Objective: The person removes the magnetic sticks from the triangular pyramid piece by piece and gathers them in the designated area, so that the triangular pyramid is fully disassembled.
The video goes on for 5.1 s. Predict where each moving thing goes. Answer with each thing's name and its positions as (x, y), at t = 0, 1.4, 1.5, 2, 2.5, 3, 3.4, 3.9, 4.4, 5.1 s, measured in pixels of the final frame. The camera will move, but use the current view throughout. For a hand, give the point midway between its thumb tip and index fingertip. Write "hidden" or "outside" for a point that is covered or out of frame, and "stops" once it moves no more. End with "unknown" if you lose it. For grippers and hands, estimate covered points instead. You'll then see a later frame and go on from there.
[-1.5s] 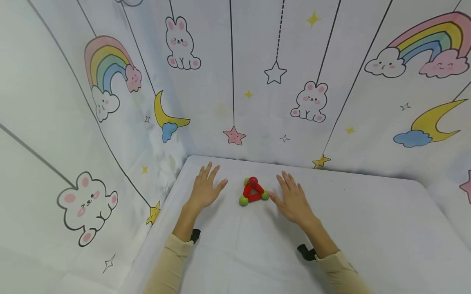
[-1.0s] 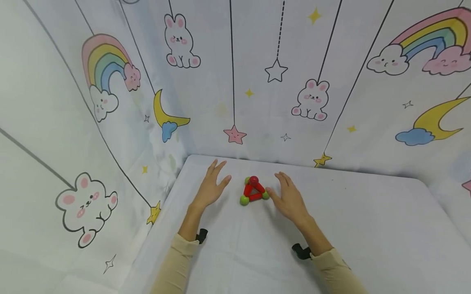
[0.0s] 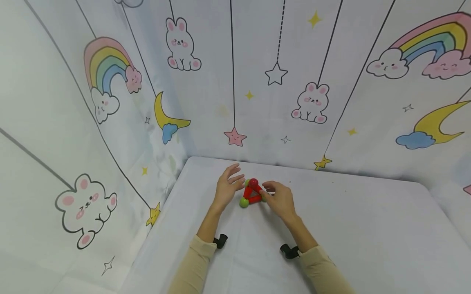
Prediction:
red and green magnetic pyramid assembly: (253, 194) (252, 194) (251, 194) (250, 193) (250, 192) (251, 192) (251, 192) (251, 192) (249, 192) (242, 194)
red magnetic ball: (253, 183) (250, 181) (248, 180) (238, 180) (231, 181) (227, 185) stops
red magnetic stick: (248, 193) (245, 193) (245, 193) (241, 191) (237, 191) (235, 193) stops
left hand: (243, 171) (252, 175) (249, 174) (238, 172) (231, 173) (226, 177) (225, 179) stops
right hand: (263, 189) (258, 186) (259, 186) (266, 188) (274, 189) (280, 192) (282, 196) (282, 196) (263, 188) (238, 184)

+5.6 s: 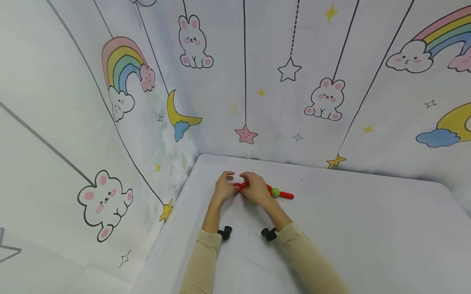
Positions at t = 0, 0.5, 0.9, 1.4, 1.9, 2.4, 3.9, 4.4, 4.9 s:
red magnetic ball: (237, 186) (238, 187) (231, 185) (227, 179) (225, 171) stops
red magnetic stick: (243, 193) (243, 192) (243, 192) (243, 192) hidden hidden (250, 194) stops
left hand: (237, 181) (238, 181) (232, 180) (227, 174) (225, 166) (223, 162) (231, 167) (243, 181) (246, 185)
right hand: (243, 183) (242, 185) (243, 186) (242, 187) (240, 187) (241, 186) (261, 189) (259, 192) (258, 193)

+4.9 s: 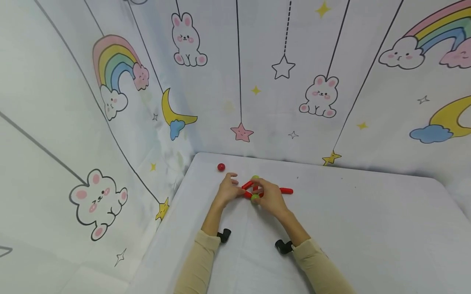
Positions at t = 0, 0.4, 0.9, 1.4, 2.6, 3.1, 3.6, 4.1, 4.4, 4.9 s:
red magnetic stick: (247, 195) (248, 194) (248, 194) (248, 194) (222, 179) (217, 179) stops
left hand: (242, 184) (243, 183) (243, 183) (242, 183) (215, 172) (210, 172) (211, 173) (211, 170) (216, 168) (227, 174)
right hand: (254, 190) (254, 191) (255, 192) (254, 192) (258, 192) (257, 191) (257, 192) (255, 191) (258, 188) (261, 177)

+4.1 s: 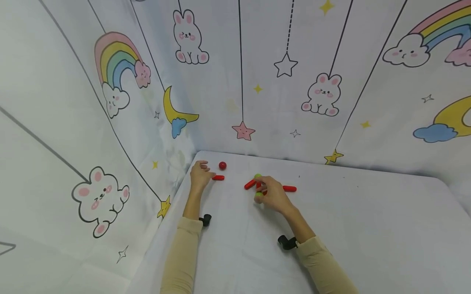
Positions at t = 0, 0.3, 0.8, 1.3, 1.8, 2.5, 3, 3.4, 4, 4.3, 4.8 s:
red magnetic stick: (249, 185) (249, 185) (249, 185) (249, 185) (252, 187) (251, 186) (251, 185) (245, 185) (233, 181) (228, 181) (220, 181)
left hand: (212, 168) (217, 167) (229, 173) (242, 180) (248, 182) (249, 180) (248, 180) (240, 178) (228, 174) (222, 174) (214, 174)
right hand: (256, 190) (259, 186) (262, 176) (260, 175) (260, 176) stops

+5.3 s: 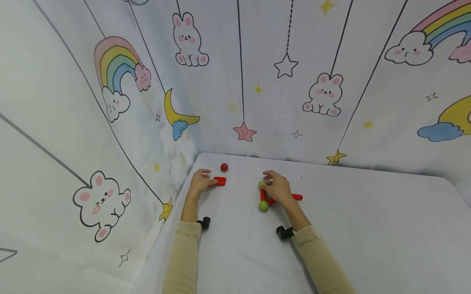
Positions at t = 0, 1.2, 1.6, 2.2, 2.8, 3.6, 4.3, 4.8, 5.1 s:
green magnetic ball: (263, 206) (263, 206) (263, 206) (263, 206) (261, 203) (260, 204) (261, 207) (247, 184) (242, 177)
left hand: (214, 176) (213, 175) (224, 177) (248, 186) (260, 195) (260, 194) (260, 195) (245, 177) (240, 170)
right hand: (264, 180) (265, 179) (266, 183) (263, 192) stops

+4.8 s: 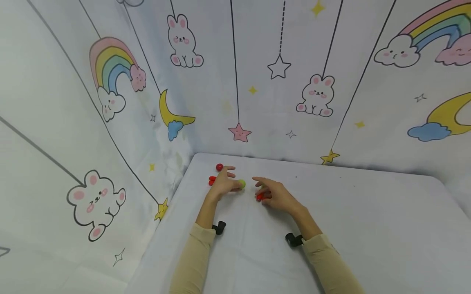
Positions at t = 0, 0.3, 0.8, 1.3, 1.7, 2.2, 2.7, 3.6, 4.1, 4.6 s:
red and green magnetic pyramid assembly: (261, 197) (261, 197) (263, 196) (264, 196) (264, 197) (273, 196) (275, 197) (273, 198) stops
green magnetic ball: (241, 184) (236, 176) (235, 170) stops
left hand: (240, 177) (235, 170) (234, 164) (233, 163) (233, 163) (234, 164) (237, 162) (243, 174) (256, 186) (267, 200)
right hand: (258, 191) (258, 192) (260, 193) (261, 194) (261, 194) (269, 189) (278, 191) (281, 194) stops

